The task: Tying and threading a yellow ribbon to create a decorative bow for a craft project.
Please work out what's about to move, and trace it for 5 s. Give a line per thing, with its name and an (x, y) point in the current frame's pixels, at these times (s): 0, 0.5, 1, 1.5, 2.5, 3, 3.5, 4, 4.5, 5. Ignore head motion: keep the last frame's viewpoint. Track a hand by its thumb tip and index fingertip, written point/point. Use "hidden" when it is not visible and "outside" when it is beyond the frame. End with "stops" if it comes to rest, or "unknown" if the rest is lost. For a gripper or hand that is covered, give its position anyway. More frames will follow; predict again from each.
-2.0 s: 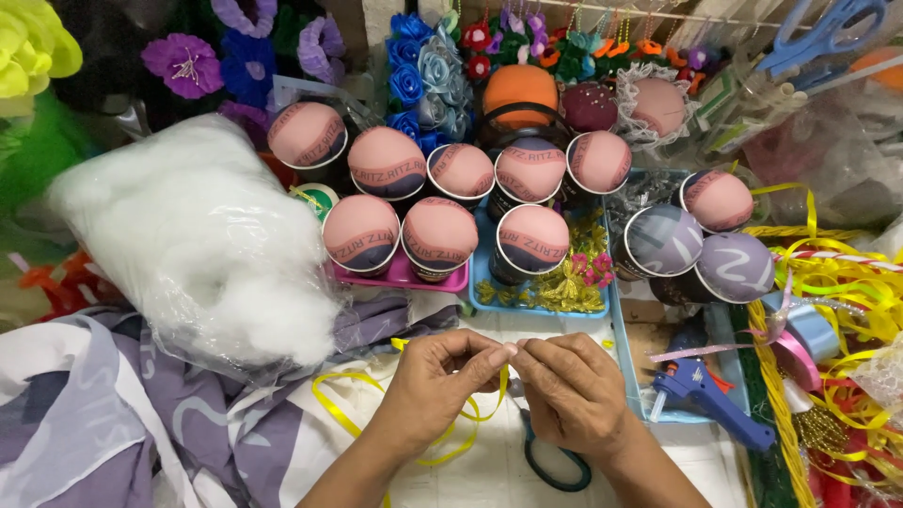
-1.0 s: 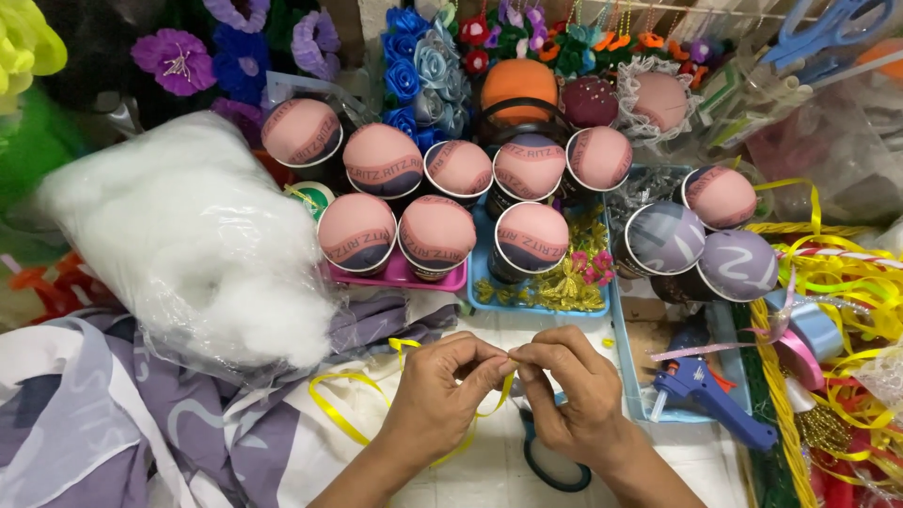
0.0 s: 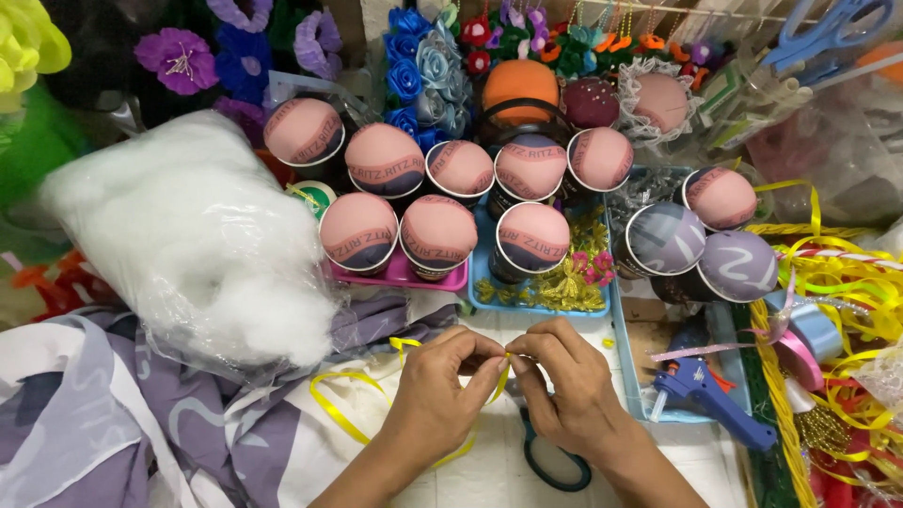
thin yellow ribbon strip: (502, 381) (507, 363) (515, 387) (512, 387) (503, 372) (509, 377) (510, 374) (494, 399) (481, 397) (486, 397)
sewing needle with white thread: (506, 354) hidden hidden hidden hidden hidden (528, 353) (514, 390) (491, 384) (490, 382)
left hand: (501, 361)/(504, 363) (502, 367)/(503, 373) (516, 370)/(519, 377) (509, 369)/(514, 370) (503, 350)/(506, 356) (505, 355)/(512, 361) (506, 353)/(515, 357) (484, 381)/(496, 381) (474, 378)/(485, 382) (477, 383)/(487, 385)
right hand: (519, 355)/(514, 346) (522, 356)/(521, 356) (533, 364)/(530, 369) (527, 366)/(524, 357) (564, 353)/(540, 326) (543, 359)/(528, 343) (548, 359)/(535, 357) (525, 384)/(520, 397) (516, 392)/(502, 391) (519, 394)/(500, 388)

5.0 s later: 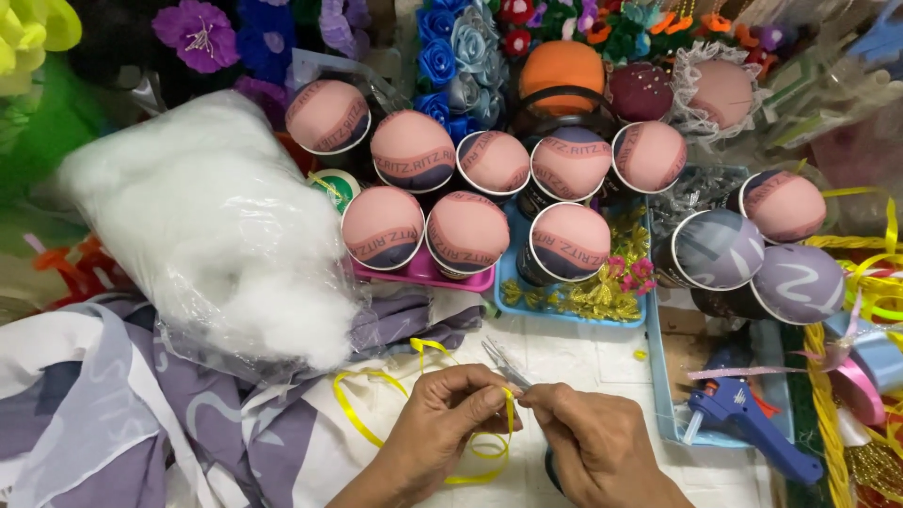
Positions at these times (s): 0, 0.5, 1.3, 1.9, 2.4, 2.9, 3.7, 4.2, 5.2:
thin yellow ribbon strip: (509, 411) (508, 415) (506, 415) (509, 417) (508, 427) (508, 428) (507, 430) (506, 425) (529, 389)
left hand: (501, 396)/(511, 397) (503, 401)/(514, 400) (504, 396)/(516, 403) (507, 397)/(508, 407) (510, 400)/(513, 410) (511, 403)/(513, 412) (511, 403)/(510, 413) (510, 394)/(508, 406) (526, 365)/(519, 379)
right hand: (545, 412)/(526, 404) (541, 410)/(526, 412) (541, 405)/(526, 413) (537, 401)/(528, 411) (540, 405)/(529, 412) (540, 408)/(531, 417) (543, 405)/(537, 414) (532, 401)/(528, 407) (535, 379)/(525, 374)

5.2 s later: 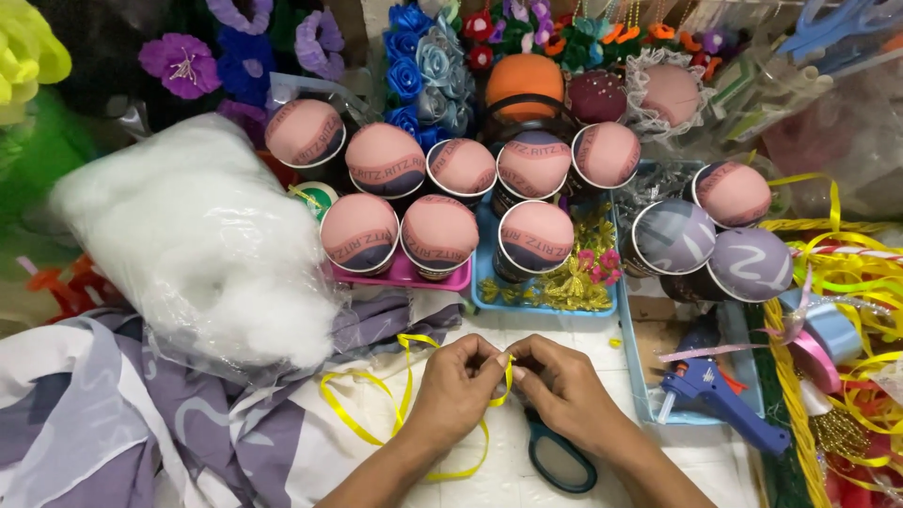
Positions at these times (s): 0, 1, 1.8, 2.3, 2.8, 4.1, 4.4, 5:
thin yellow ribbon strip: (508, 380) (503, 390) (484, 376) (470, 365) (489, 376) (504, 409) (500, 405) (484, 408)
sewing needle with white thread: hidden hidden (656, 416) hidden hidden hidden (514, 384) (510, 382)
left hand: (505, 357)/(499, 371) (501, 362)/(494, 376) (480, 349)/(475, 367) (464, 335)/(462, 351) (482, 353)/(485, 366) (502, 389)/(508, 397) (498, 381)/(505, 392) (492, 372)/(499, 386)
right hand: (512, 368)/(504, 365) (518, 365)/(512, 365) (894, 447)/(880, 496) unknown

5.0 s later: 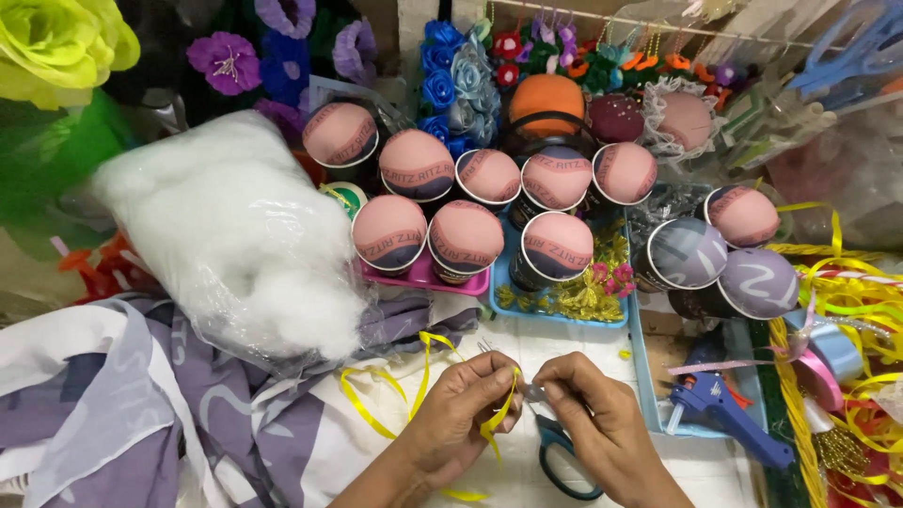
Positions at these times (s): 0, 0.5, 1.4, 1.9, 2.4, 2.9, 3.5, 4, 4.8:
thin yellow ribbon strip: (504, 408) (502, 411) (509, 414) (502, 417) (481, 397) (489, 401) (493, 409) stops
sewing needle with white thread: (529, 384) (523, 381) (527, 380) (523, 381) (497, 357) (508, 362) (512, 369) (511, 367) hidden
left hand: (513, 372)/(518, 387) (511, 375)/(514, 388) (515, 376)/(519, 389) (514, 376)/(515, 392) (487, 357)/(492, 371) (497, 364)/(502, 372) (505, 370)/(507, 388) (504, 368)/(506, 381) (504, 367)/(499, 385)
right hand: (550, 387)/(540, 390) (537, 388)/(527, 387) (541, 388)/(533, 387) (546, 390)/(529, 390) (524, 365)/(502, 363) (527, 367)/(519, 370) (528, 374)/(527, 383) (527, 371)/(513, 355) (518, 372)/(514, 371)

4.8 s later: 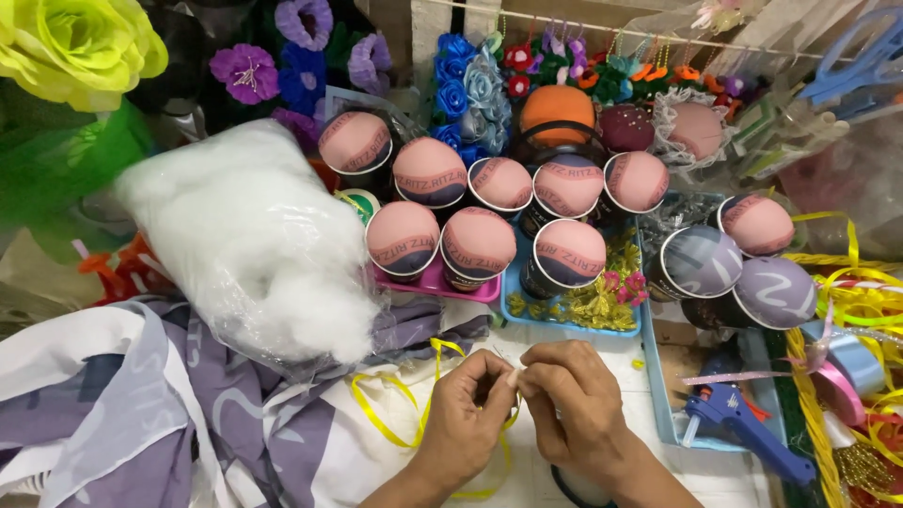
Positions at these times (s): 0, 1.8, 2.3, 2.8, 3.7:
thin yellow ribbon strip: (511, 416) (479, 377) (507, 415) (509, 406) (503, 405)
left hand: (516, 375)/(511, 393) (476, 338)/(481, 351) (506, 383)/(501, 406) (506, 376)/(518, 387) (499, 371)/(494, 391)

